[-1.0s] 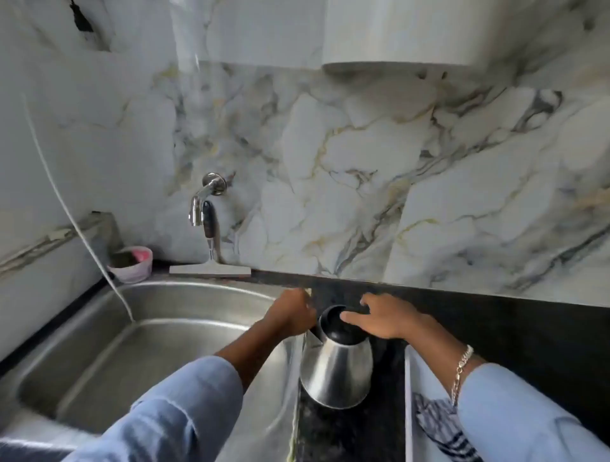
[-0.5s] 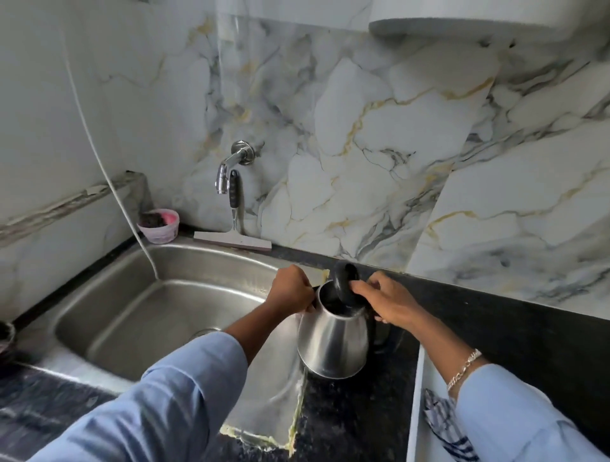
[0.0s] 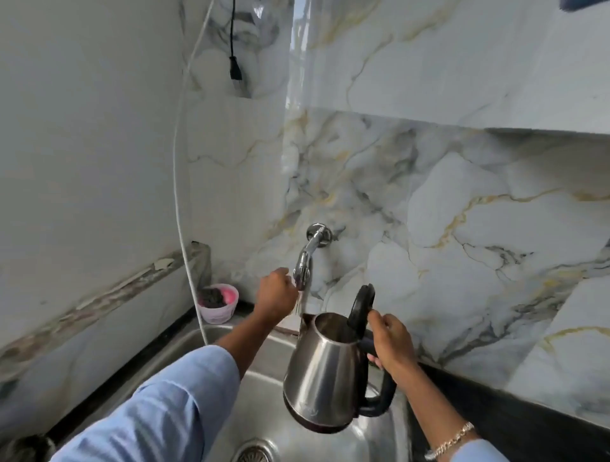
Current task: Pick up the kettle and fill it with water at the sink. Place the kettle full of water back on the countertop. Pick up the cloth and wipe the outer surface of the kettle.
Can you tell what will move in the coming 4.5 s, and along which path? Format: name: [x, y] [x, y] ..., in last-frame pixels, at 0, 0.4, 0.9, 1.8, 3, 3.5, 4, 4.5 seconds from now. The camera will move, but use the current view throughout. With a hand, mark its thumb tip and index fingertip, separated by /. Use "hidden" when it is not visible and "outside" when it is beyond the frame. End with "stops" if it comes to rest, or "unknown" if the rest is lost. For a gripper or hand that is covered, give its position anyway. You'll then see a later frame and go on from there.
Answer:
stainless steel electric kettle: [327, 371] [303, 331] [304, 327] outside outside outside outside outside
left hand: [285, 284]/[294, 284] [290, 277]/[297, 278] [296, 275]/[297, 278] [464, 445]/[435, 443] outside outside outside outside
right hand: [368, 310]/[372, 332] [337, 288]/[344, 308] [342, 286]/[344, 307] [516, 451]/outside outside outside outside outside

